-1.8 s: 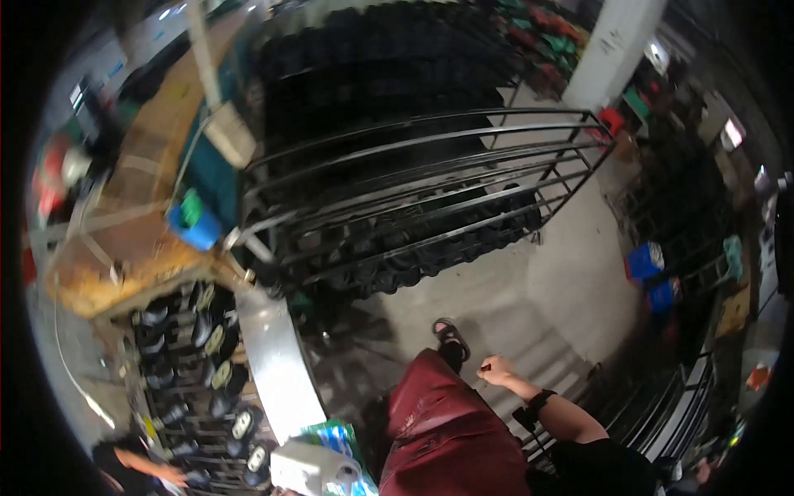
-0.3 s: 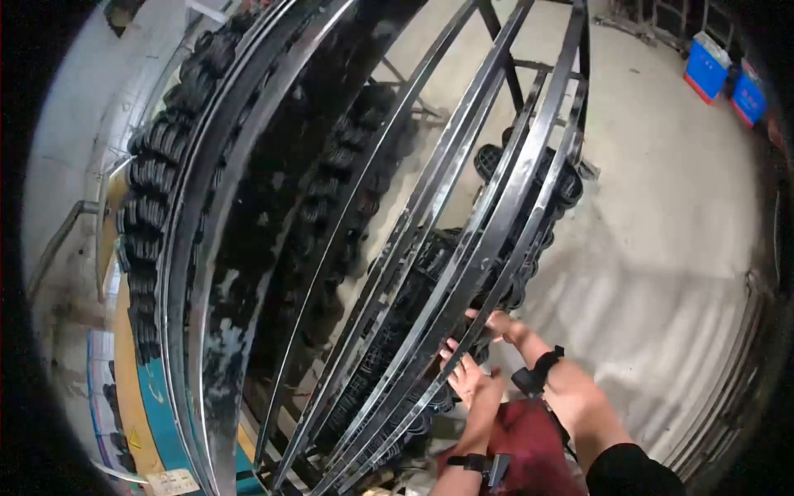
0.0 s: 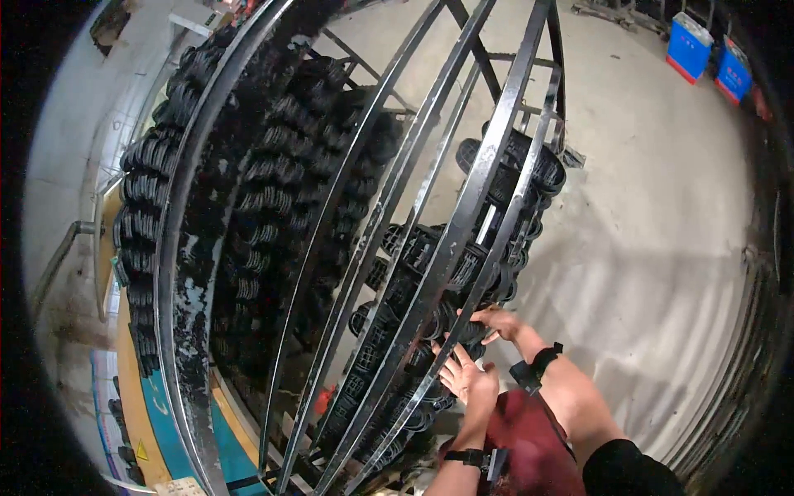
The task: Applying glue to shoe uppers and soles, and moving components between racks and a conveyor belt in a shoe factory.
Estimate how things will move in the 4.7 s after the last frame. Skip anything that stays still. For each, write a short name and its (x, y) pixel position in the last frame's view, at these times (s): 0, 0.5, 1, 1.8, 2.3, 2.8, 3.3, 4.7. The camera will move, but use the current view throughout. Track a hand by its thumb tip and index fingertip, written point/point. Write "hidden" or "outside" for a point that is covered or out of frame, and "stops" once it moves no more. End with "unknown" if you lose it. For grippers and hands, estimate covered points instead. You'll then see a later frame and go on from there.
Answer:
black rubber sole: (462, 330) (451, 324) (499, 348) outside outside outside outside outside
left hand: (489, 365)/(450, 342) (500, 370)/(458, 340) (512, 367)/(514, 370) unknown
right hand: (467, 318)/(461, 319) (477, 309)/(467, 310) (554, 357)/(558, 346) outside outside outside outside/(288, 488) outside

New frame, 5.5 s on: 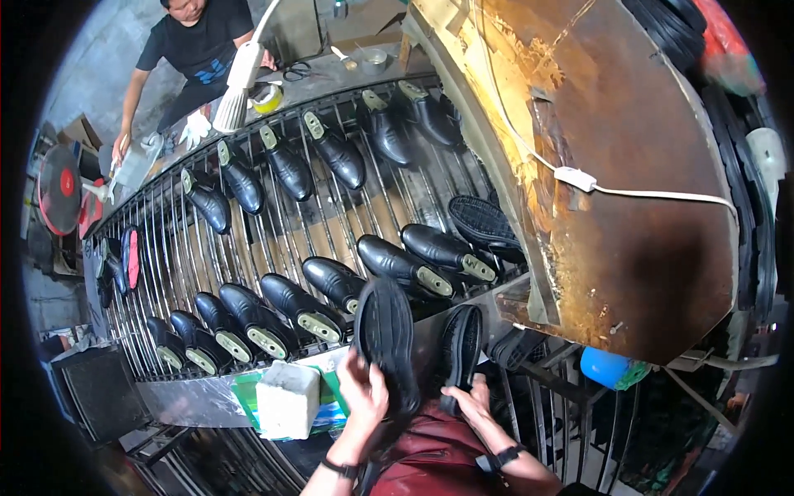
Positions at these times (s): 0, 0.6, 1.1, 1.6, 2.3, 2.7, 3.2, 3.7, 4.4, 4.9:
black rubber sole: (385, 341) (401, 258) (418, 258) stops
black rubber sole: (462, 351) (432, 240) (458, 244) stops
black rubber sole: hidden (358, 359) (367, 369) (322, 323) (317, 304) stops
black rubber sole: hidden (449, 345) (443, 355) (403, 348) (361, 289) stops
black rubber sole: hidden hidden hidden hidden hidden hidden hidden hidden (453, 434) (443, 387)
black rubber sole: hidden hidden hidden hidden hidden hidden hidden hidden (476, 461) (473, 383)
left hand: (371, 366)/(354, 351) (402, 270)/(387, 268) (373, 396)/(346, 392) (327, 347)/(322, 344) (316, 333)/(295, 330) (459, 412)/(455, 407) (494, 379)/(493, 364) (500, 378)/(500, 361) (431, 456)/(437, 435) (432, 396)/(417, 382)
right hand: (447, 389)/(473, 371) (461, 278)/(464, 230) (436, 369)/(462, 356) (414, 396)/(428, 360) (401, 396)/(423, 370) (476, 430)/(474, 429) (500, 391)/(493, 392) (486, 401)/(481, 397) (481, 476)/(481, 462) (463, 450)/(446, 435)

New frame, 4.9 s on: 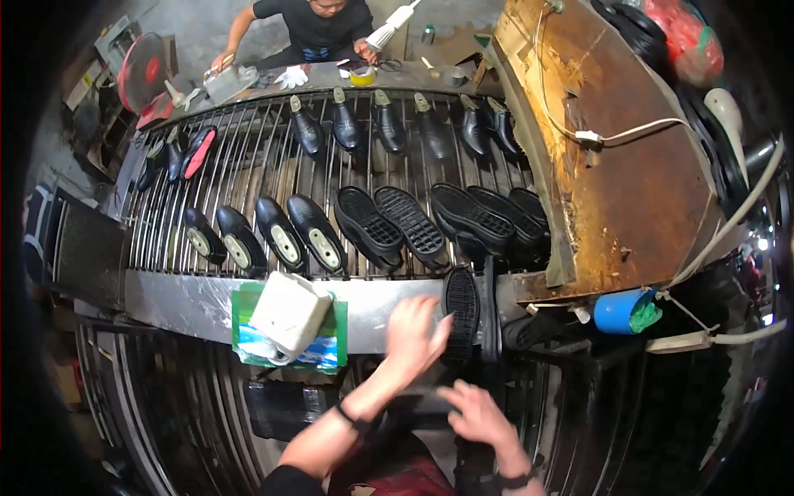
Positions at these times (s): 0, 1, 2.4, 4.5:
black rubber sole: (460, 310) (269, 215) (279, 215) (279, 215)
black rubber sole: (491, 310) (391, 281) (294, 249) (294, 249)
black rubber sole: hidden (351, 308) (251, 237) (186, 235)
black rubber sole: hidden (440, 272) (456, 297) (212, 255)
left hand: (446, 321)/(437, 297) (267, 238)/(268, 250) (237, 286)/(220, 281) (130, 430)/(121, 440)
right hand: (457, 412)/(442, 390) (403, 345)/(432, 303) (437, 352)/(474, 316) (272, 373)/(279, 369)

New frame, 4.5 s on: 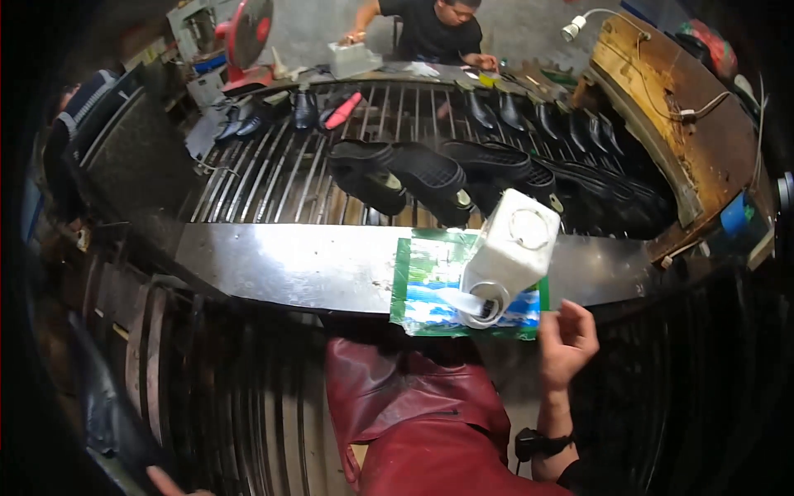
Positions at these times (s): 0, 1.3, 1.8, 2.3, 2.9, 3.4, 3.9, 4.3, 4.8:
black shoe upper with pink bottom: (114, 415) (328, 310) (367, 353) (365, 351) (365, 351) (372, 354) (379, 344) (380, 325) (359, 254)
glue brush with translucent handle: (462, 300) (521, 325) (482, 332) (415, 294) (421, 320) (427, 424) (451, 373) (453, 338) (451, 275)
left hand: (164, 457)/(132, 469) (355, 342)/(319, 292) (354, 355)/(352, 344) (356, 357)/(357, 347) (357, 350)/(358, 338) (357, 342)/(359, 325) (361, 331)/(364, 306) (349, 306)/(359, 277) (355, 293)/(348, 239)
right hand: (536, 315)/(550, 303) (510, 336)/(517, 333) (481, 341)/(489, 337) (412, 305)/(414, 298) (421, 329)/(421, 325) (440, 432)/(420, 417) (445, 388)/(446, 373) (450, 370)/(447, 347) (450, 297)/(448, 280)

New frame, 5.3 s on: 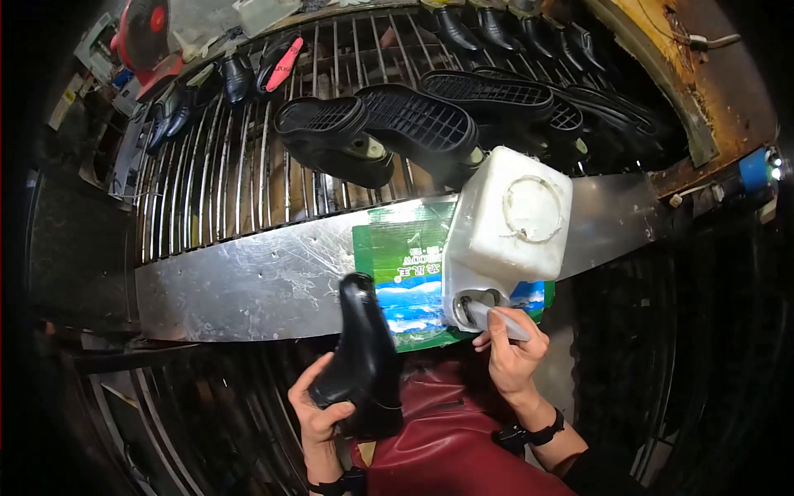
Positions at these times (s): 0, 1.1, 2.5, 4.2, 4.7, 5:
black shoe upper with pink bottom: (363, 360) (361, 369) (257, 191) (284, 165) stops
black shoe upper with pink bottom: hidden hidden hidden (254, 457) (344, 386) (345, 387)
glue brush with translucent handle: (494, 319) (444, 469) (507, 304) (480, 323) (395, 371) (360, 286)
left hand: (351, 406)/(330, 355) (330, 386)/(343, 350) (246, 175)/(224, 177) (263, 488)/(228, 485) (332, 391)/(325, 383) (333, 390)/(328, 382)
right hand: (492, 315)/(491, 311) (434, 474)/(435, 463) (529, 299)/(518, 302) (492, 310)/(480, 313) (390, 368)/(387, 361) (351, 282)/(357, 286)

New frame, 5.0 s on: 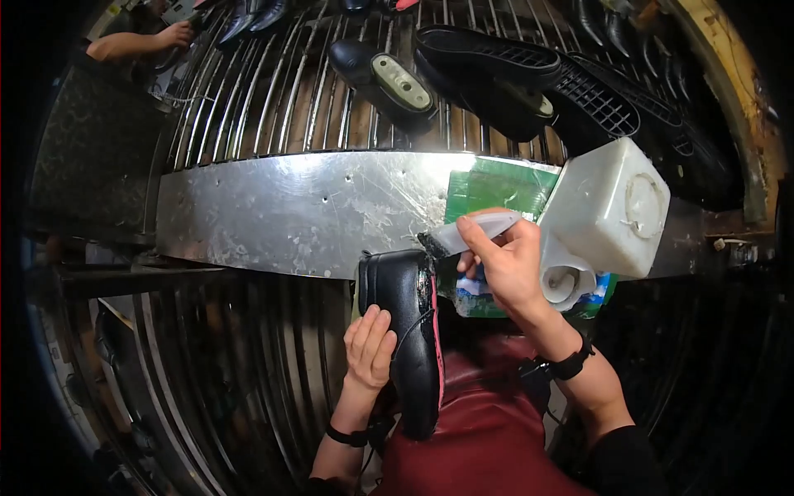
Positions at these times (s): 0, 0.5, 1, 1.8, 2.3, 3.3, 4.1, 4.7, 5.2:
black shoe upper with pink bottom: (407, 339) (412, 342) (428, 341) (397, 219) (417, 310) (435, 339) (440, 320) (446, 342) (437, 382)
glue brush with translucent handle: (469, 232) (487, 441) (535, 418) (545, 287) (575, 298) (509, 451) (587, 441) (617, 335) (625, 361)
left hand: (390, 339)/(392, 330) (392, 329)/(391, 314) (409, 322)/(401, 294) (406, 278)/(388, 198) (396, 358)/(377, 303) (396, 357)/(411, 322) (383, 319)/(418, 297) (426, 408)/(412, 339) (407, 438)/(388, 396)
right hand: (464, 225)/(463, 231) (478, 450)/(473, 436) (524, 427)/(525, 413) (530, 308)/(537, 286) (573, 293)/(570, 289) (498, 454)/(501, 441) (563, 451)/(568, 448) (640, 320)/(618, 324) (642, 349)/(624, 350)

